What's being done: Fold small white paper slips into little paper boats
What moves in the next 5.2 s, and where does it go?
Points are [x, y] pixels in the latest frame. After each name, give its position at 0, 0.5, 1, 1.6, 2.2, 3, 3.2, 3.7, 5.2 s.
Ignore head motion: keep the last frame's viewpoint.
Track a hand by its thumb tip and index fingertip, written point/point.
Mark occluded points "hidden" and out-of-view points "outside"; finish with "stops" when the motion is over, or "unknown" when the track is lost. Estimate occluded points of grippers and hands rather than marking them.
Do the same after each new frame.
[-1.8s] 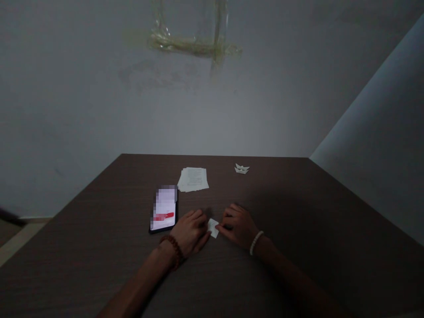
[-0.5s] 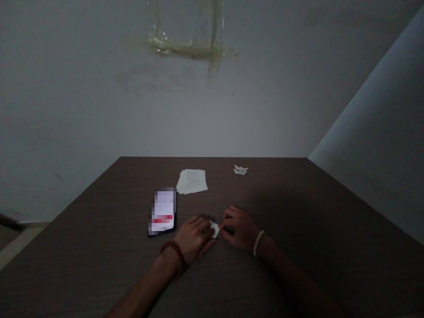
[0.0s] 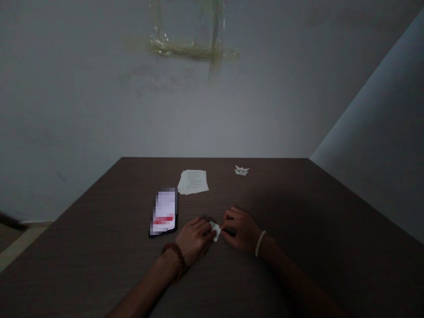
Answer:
left hand: [212, 238]/[215, 236] [214, 235]/[214, 238] [217, 234]/[214, 240] [208, 235]/[209, 237] [208, 234]/[209, 237] [210, 234]/[209, 239] [212, 236]/[210, 237] [209, 230]/[209, 232] [208, 229]/[212, 227]
right hand: [223, 232]/[221, 231] [222, 235]/[221, 231] [220, 233]/[221, 232] [220, 233]/[221, 232] [221, 233]/[222, 233] [220, 232]/[222, 232] [220, 232]/[221, 232] [219, 227]/[220, 228] [216, 226]/[222, 227]

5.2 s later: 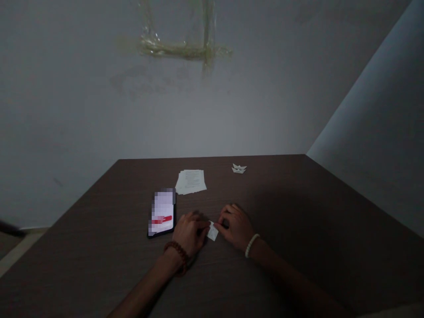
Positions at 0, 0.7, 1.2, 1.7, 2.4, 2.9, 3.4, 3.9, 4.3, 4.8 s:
small folded white paper slip: [213, 231] [211, 231] [212, 231] [212, 231] [212, 232] [211, 222] [214, 225] stops
left hand: [207, 228]/[211, 226] [201, 231]/[210, 225] [202, 231]/[211, 225] [208, 229]/[212, 226] [208, 231]/[213, 222] [209, 226]/[210, 225] [214, 226]/[210, 235] stops
right hand: [215, 225]/[220, 226] [220, 232]/[213, 233] [227, 229]/[221, 230] [217, 227]/[222, 229] [215, 230]/[217, 228] [215, 224]/[217, 226] [215, 227]/[218, 229] stops

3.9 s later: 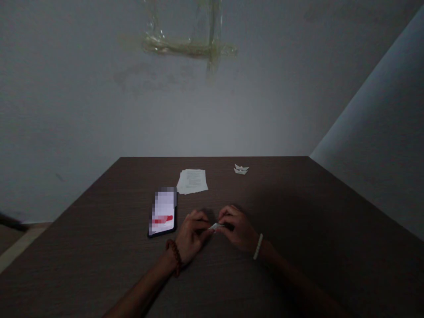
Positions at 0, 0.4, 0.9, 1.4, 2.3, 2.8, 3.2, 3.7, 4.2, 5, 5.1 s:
left hand: [216, 228]/[214, 238] [215, 230]/[213, 235] [213, 229]/[210, 237] [210, 227]/[209, 232] [209, 233]/[215, 232] [213, 234]/[214, 233] [212, 233]/[216, 219] [209, 232]/[212, 231] [207, 227]/[207, 232] [216, 239]/[218, 233] [216, 238]/[219, 233]
right hand: [216, 228]/[219, 228] [219, 229]/[223, 231] [216, 229]/[221, 229] [223, 224]/[221, 227] [226, 228]/[219, 231] [218, 235]/[219, 229] [217, 234]/[218, 226] [219, 230]/[221, 229] [220, 230]/[221, 231] [224, 228]/[223, 231] [225, 229]/[222, 232]

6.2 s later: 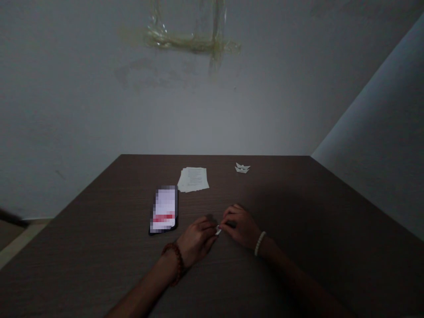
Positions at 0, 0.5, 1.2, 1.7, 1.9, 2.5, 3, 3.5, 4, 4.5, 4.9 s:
left hand: [216, 235]/[219, 237] [209, 231]/[214, 235] [208, 238]/[215, 235] [211, 239]/[207, 240] [210, 239]/[207, 240] [212, 230]/[207, 237] [213, 232]/[211, 232] [213, 227]/[211, 234] [211, 228]/[210, 236] [211, 227]/[213, 233] [210, 227]/[210, 231]

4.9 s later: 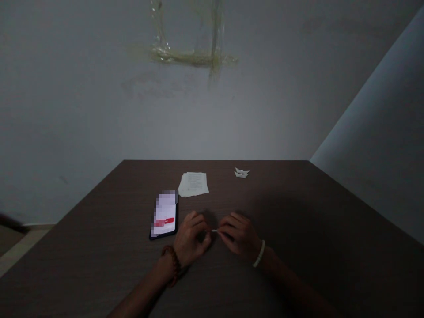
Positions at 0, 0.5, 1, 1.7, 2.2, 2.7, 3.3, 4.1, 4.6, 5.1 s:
left hand: [210, 231]/[210, 235] [210, 227]/[211, 223] [213, 228]/[210, 237] [212, 226]/[213, 228] [214, 228]/[216, 227] [210, 228]/[214, 223] [210, 232]/[219, 230] [212, 236]/[216, 242] [214, 239]/[213, 231] [215, 238]/[215, 232]
right hand: [220, 232]/[219, 235] [222, 225]/[220, 227] [219, 226]/[219, 230] [216, 228]/[216, 229] [217, 230]/[217, 230] [218, 228]/[212, 222] [217, 230]/[214, 230] [223, 242]/[214, 239] [221, 240]/[215, 240] [218, 232]/[218, 228]

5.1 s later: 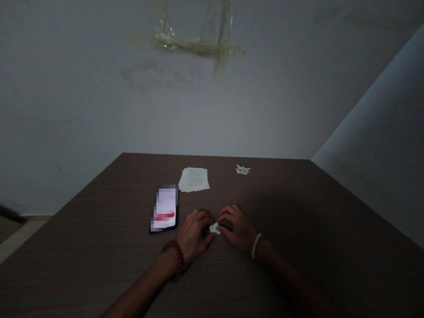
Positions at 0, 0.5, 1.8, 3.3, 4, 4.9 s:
left hand: [215, 234]/[216, 228] [214, 233]/[215, 236] [218, 230]/[215, 238] [214, 227]/[217, 233] [215, 229]/[219, 234] [217, 230]/[216, 230]

